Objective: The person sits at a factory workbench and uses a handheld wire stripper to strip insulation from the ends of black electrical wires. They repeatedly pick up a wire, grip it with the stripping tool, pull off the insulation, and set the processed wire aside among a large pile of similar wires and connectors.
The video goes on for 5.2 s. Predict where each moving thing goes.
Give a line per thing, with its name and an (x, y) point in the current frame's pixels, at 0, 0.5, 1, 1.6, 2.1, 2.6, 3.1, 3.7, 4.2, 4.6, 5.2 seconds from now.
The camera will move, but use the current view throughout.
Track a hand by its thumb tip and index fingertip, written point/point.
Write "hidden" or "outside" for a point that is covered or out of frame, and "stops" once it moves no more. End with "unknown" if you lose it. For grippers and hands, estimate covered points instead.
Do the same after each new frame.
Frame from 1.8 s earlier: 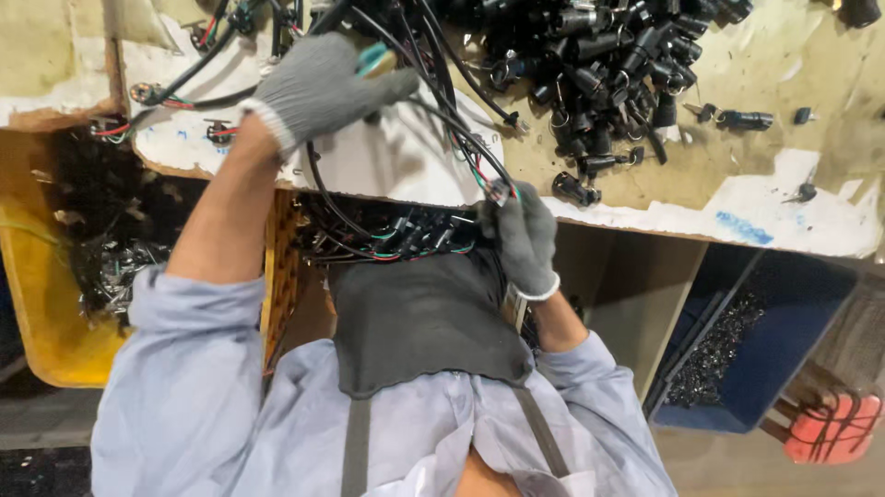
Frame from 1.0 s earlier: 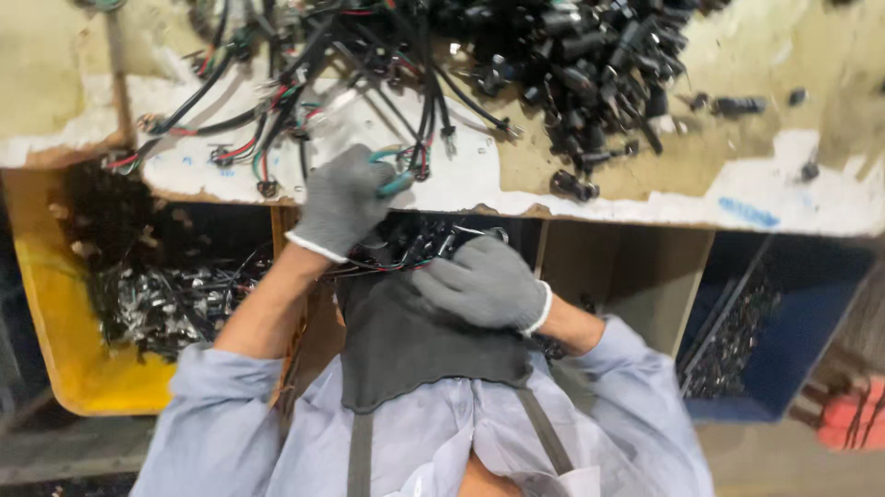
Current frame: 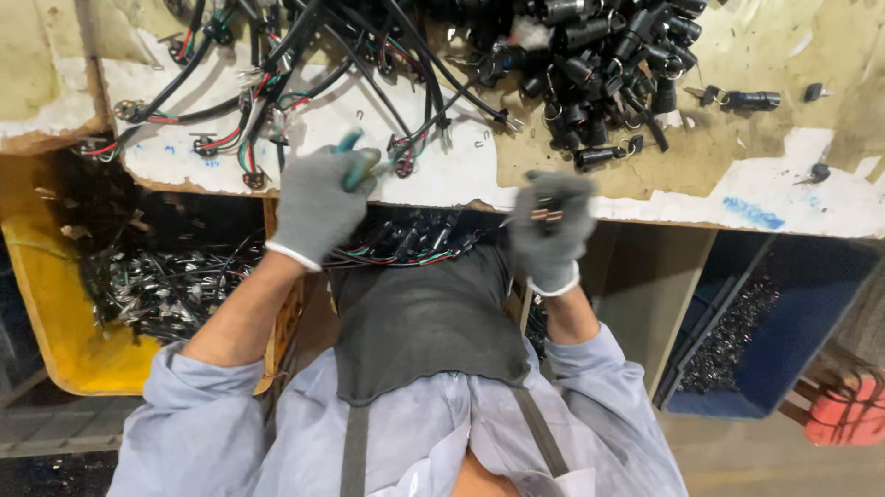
teal-handled pliers: (355, 163) (388, 197) (414, 203) (378, 200) (380, 211) (315, 190) (377, 189) (332, 182) (329, 162) (396, 200) (415, 203)
black key switch barrel: (546, 210) (452, 239) (453, 237) (483, 172) (468, 196) (539, 208) (488, 82) (500, 200) (461, 222) (461, 240) (470, 231)
black cable with colored leads: (371, 86) (398, 97) (393, 93) (393, 105) (401, 118) (448, 107) hidden hidden hidden hidden hidden
black cable with colored leads: hidden (442, 106) (442, 106) (442, 106) (435, 132) (423, 138) (394, 76) (372, 89) (385, 87) (449, 142) (449, 127)
left hand: (380, 176)/(382, 151) (425, 227)/(430, 191) (430, 229)/(442, 184) (407, 239)/(415, 196) (422, 206)/(411, 194) (365, 172)/(347, 155) (387, 197)/(387, 181) (346, 190)/(343, 175) (366, 177)/(349, 176) (436, 238)/(436, 230) (456, 235)/(445, 239)
right hand: (525, 181)/(541, 180) (419, 276)/(427, 212) (421, 271)/(425, 222) (457, 174)/(462, 179) (443, 183)/(460, 187) (513, 181)/(523, 185) (489, 66)/(492, 51) (468, 201)/(492, 191) (440, 236)/(455, 214) (432, 284)/(452, 222) (438, 261)/(466, 217)

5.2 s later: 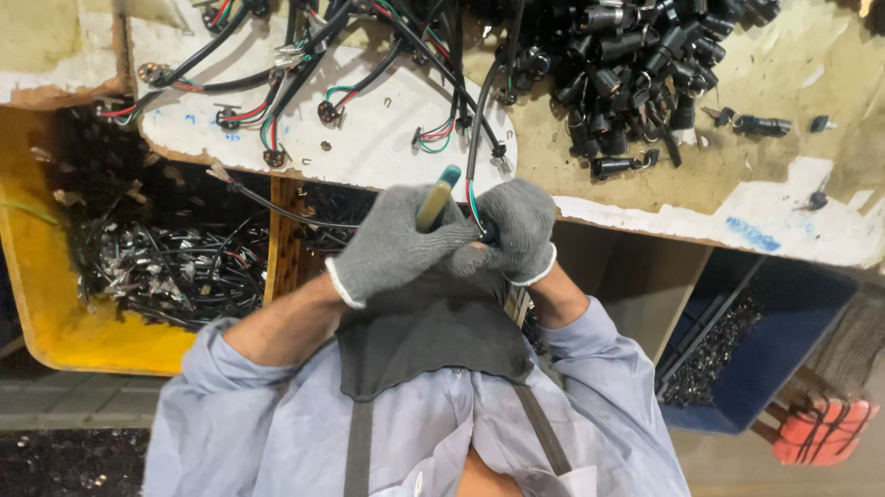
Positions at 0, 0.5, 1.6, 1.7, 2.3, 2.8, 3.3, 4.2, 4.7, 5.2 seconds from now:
teal-handled pliers: (437, 197) (441, 197) (398, 430) (447, 455) (397, 140) (433, 132) (393, 160) (264, 199) (508, 447) (330, 101)
black key switch barrel: (613, 166) (613, 166) (613, 166) (613, 166) (608, 160) (605, 155) (485, 229) (483, 236) hidden hidden
black cable with colored leads: (478, 124) (469, 128) (405, 193) (399, 199) (392, 237) hidden hidden hidden hidden hidden
black cable with colored leads: (458, 69) (458, 69) (458, 69) (458, 69) (458, 69) (459, 69) (496, 94) (486, 121) (421, 210) (366, 217)
black cable with colored leads: hidden hidden hidden hidden hidden hidden hidden (382, 64) (382, 64) (411, 81)
left hand: (476, 232)/(462, 236) (479, 232)/(463, 235) (424, 439)/(436, 426) (456, 442)/(466, 432) (409, 161)/(411, 150) (411, 156)/(428, 137) (440, 211)/(454, 165) (369, 234)/(351, 204) (488, 404)/(504, 378) (359, 114)/(322, 109)
right hand: (452, 258)/(482, 216) (455, 259)/(483, 216) (437, 290)/(438, 271) (429, 295)/(434, 275) (563, 160)/(589, 148) (573, 163)/(603, 141) (439, 267)/(459, 206) (445, 251)/(469, 228) (446, 286)/(441, 254) (405, 282)/(390, 267)

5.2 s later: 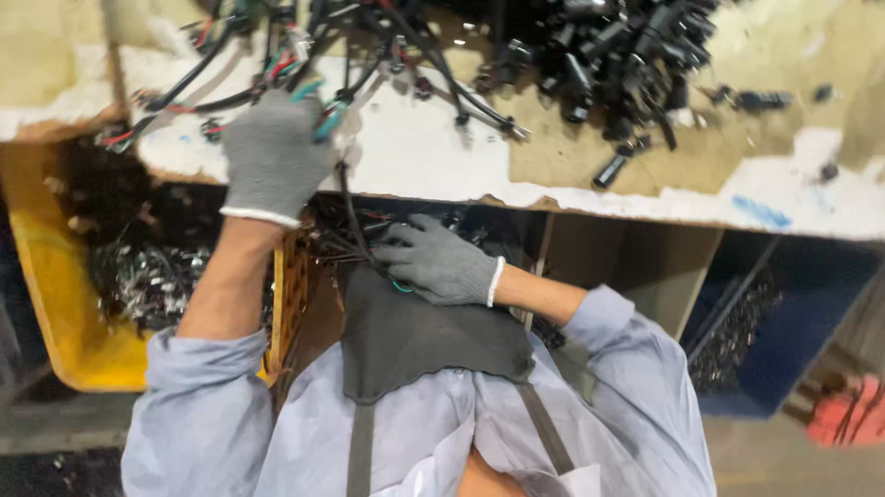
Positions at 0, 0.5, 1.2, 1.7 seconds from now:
teal-handled pliers: (318, 110) (389, 151) (294, 133) (395, 194)
black cable with colored leads: (353, 221) (396, 243) (396, 243) hidden
black cable with colored leads: (393, 84) (415, 93) (393, 78) (460, 119)
left hand: (348, 121)/(311, 119) (410, 169)/(392, 148) (343, 186)/(358, 151) (442, 224)/(449, 181)
right hand: (406, 284)/(390, 270) (554, 85)/(588, 73) (486, 203)/(487, 189) (464, 240)/(465, 182)

